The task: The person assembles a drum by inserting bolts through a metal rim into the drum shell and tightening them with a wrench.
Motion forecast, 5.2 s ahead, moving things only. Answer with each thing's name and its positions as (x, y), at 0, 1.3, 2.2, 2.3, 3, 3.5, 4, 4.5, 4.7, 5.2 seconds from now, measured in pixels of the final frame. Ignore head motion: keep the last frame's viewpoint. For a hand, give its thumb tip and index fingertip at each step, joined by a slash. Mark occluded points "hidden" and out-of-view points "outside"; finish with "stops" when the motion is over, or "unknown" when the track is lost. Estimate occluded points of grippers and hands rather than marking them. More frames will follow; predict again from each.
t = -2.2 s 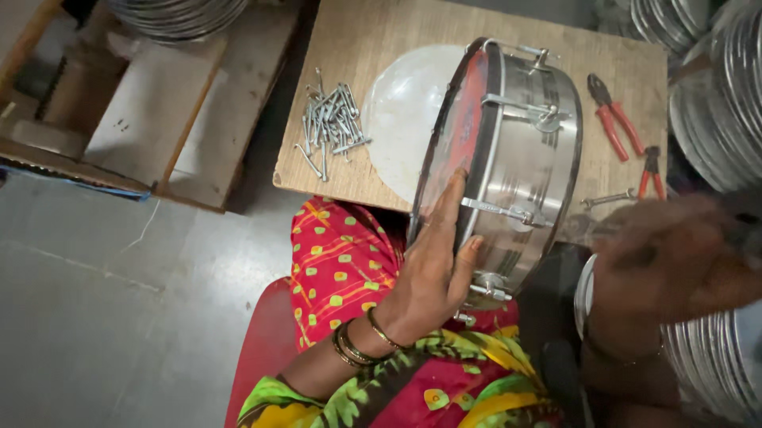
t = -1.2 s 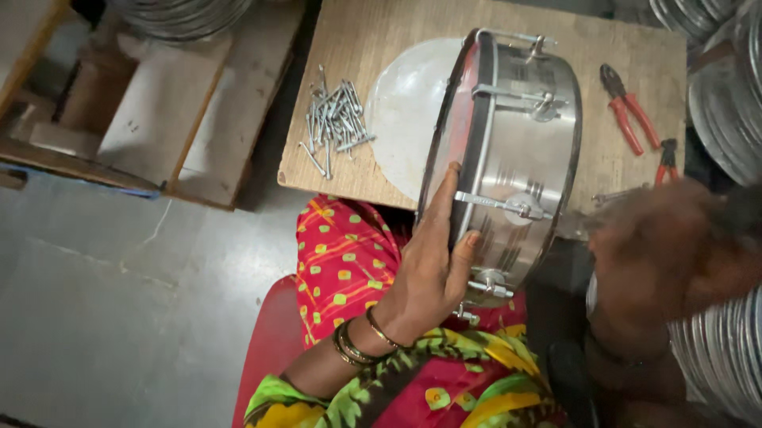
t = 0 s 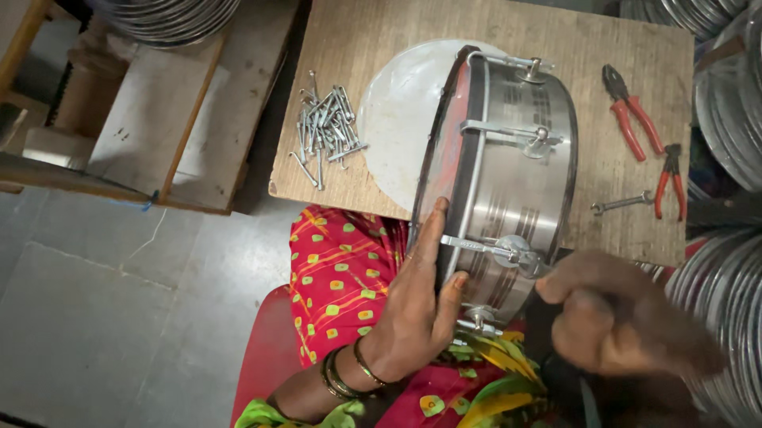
steel drum with rim and tension bolts: (500, 181) (490, 239) (452, 223) (451, 215) (404, 225) (467, 178) (513, 151) (515, 155) (510, 154) (493, 156)
long steel wrench: (589, 300) (594, 239) hidden hidden hidden hidden (592, 175) (671, 241) (662, 248) (591, 236)
left hand: (457, 273)/(429, 210) (535, 171)/(475, 85) (385, 248)/(350, 170) (381, 240)/(339, 160) (337, 242)/(322, 192) (409, 251)/(368, 187) (465, 192)/(431, 122) (481, 193)/(434, 125) (479, 200)/(439, 147) (471, 212)/(440, 157)
right hand: (619, 314)/(568, 287) (591, 215)/(646, 181) (530, 198)/(521, 196) (509, 205)/(503, 205) (491, 210)/(477, 203) (503, 176)/(490, 178) (602, 155)/(594, 159) (715, 232)/outside (690, 250)/outside (597, 238)/(641, 253)

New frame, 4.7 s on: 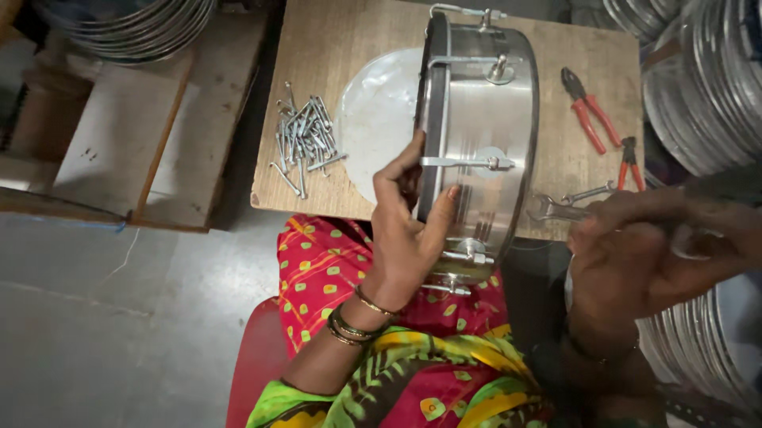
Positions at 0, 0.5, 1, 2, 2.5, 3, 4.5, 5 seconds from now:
steel drum with rim and tension bolts: (476, 149) (461, 150) (468, 165) (461, 176) (465, 175) (462, 179) stops
long steel wrench: (613, 222) (553, 217) (555, 168) (534, 174) (524, 266) (566, 227) (512, 187) (527, 276)
left hand: (452, 193)/(411, 146) (445, 204)/(413, 154) (439, 230)/(404, 186) (434, 247)/(400, 198) (434, 247)/(401, 199) (433, 252)/(401, 204) stops
right hand: (636, 222)/(700, 203) (558, 219)/(595, 228) (564, 136)/(584, 106) (546, 130)/(558, 79) (533, 255)/(565, 239) (570, 193)/(620, 151) (521, 149)/(514, 126) (511, 291)/(495, 273)

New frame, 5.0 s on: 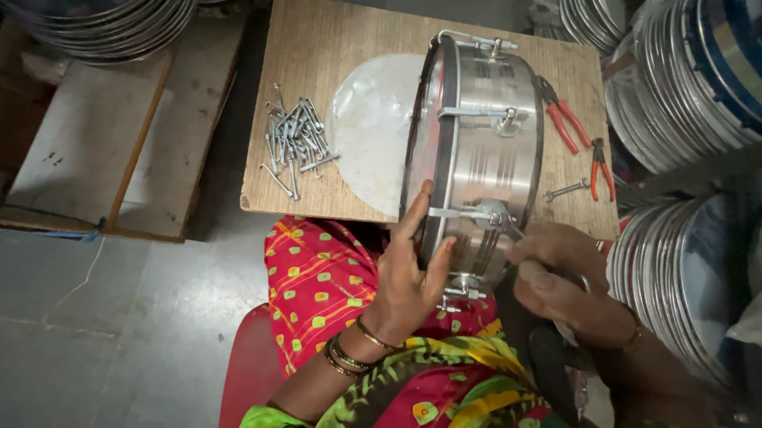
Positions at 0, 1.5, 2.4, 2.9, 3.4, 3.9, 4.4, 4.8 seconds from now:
long steel wrench: (538, 256) (575, 212) (559, 237) (544, 168) (548, 232) (542, 173) (546, 234) (545, 192)
right hand: (522, 271)/(508, 255) (587, 193)/(583, 194) (561, 218)/(558, 222) (541, 142)/(546, 105) (533, 238)/(540, 235) (540, 142)/(546, 114) (522, 261)/(540, 252) (547, 179)/(563, 159)

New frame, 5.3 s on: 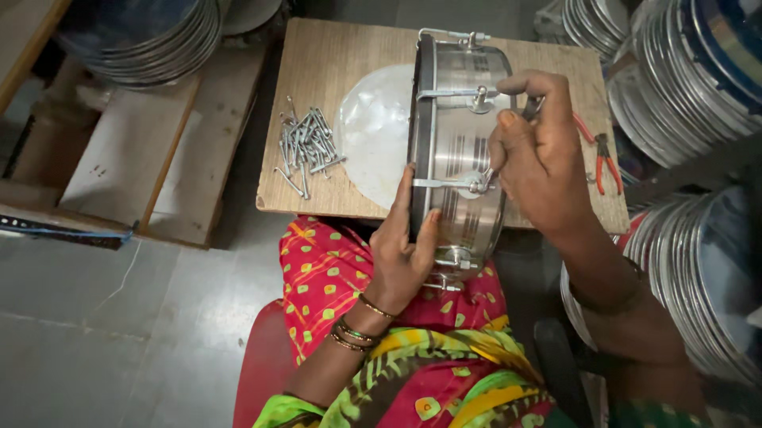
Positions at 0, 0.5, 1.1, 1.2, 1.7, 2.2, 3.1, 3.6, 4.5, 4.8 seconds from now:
steel drum with rim and tension bolts: (463, 157) (456, 155) (454, 135) (456, 136) (461, 161) (461, 184) (461, 168) (462, 178) (465, 173) (466, 179)
long steel wrench: (510, 145) (520, 199) (521, 167) (520, 155) (520, 171) (536, 295) (534, 221) (554, 191) (537, 219) (520, 154)
left hand: (432, 211)/(403, 167) (433, 209)/(401, 166) (435, 202)/(406, 155) (438, 202)/(407, 156) (430, 228)/(401, 176) (434, 237)/(390, 175) (433, 231)/(403, 180) (434, 241)/(407, 191) stops
right hand: (505, 118)/(510, 91) (524, 190)/(539, 183) (527, 158)/(546, 139) (522, 141)/(537, 120) (518, 149)/(528, 120) (557, 316)/(551, 288) (544, 235)/(510, 228) (554, 169)/(559, 141) (523, 252)/(525, 239) (514, 133)/(509, 102)

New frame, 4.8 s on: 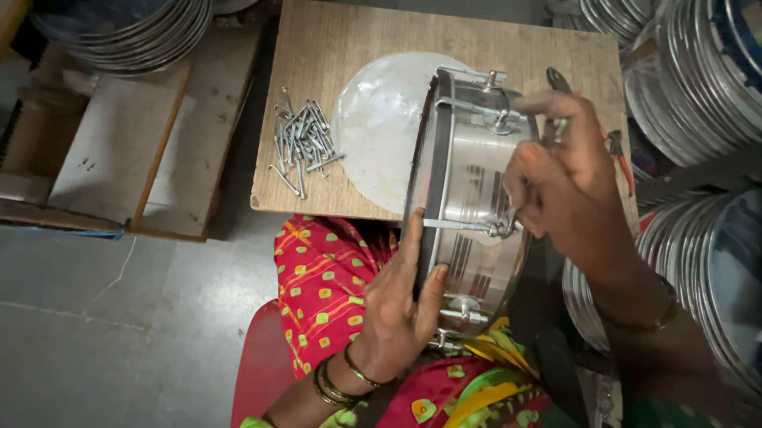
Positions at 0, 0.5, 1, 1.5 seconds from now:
long steel wrench: (533, 178) (548, 238) (580, 228) (537, 186)
right hand: (528, 154)/(524, 118) (544, 233)/(543, 224) (574, 204)/(607, 174) (532, 154)/(534, 105)

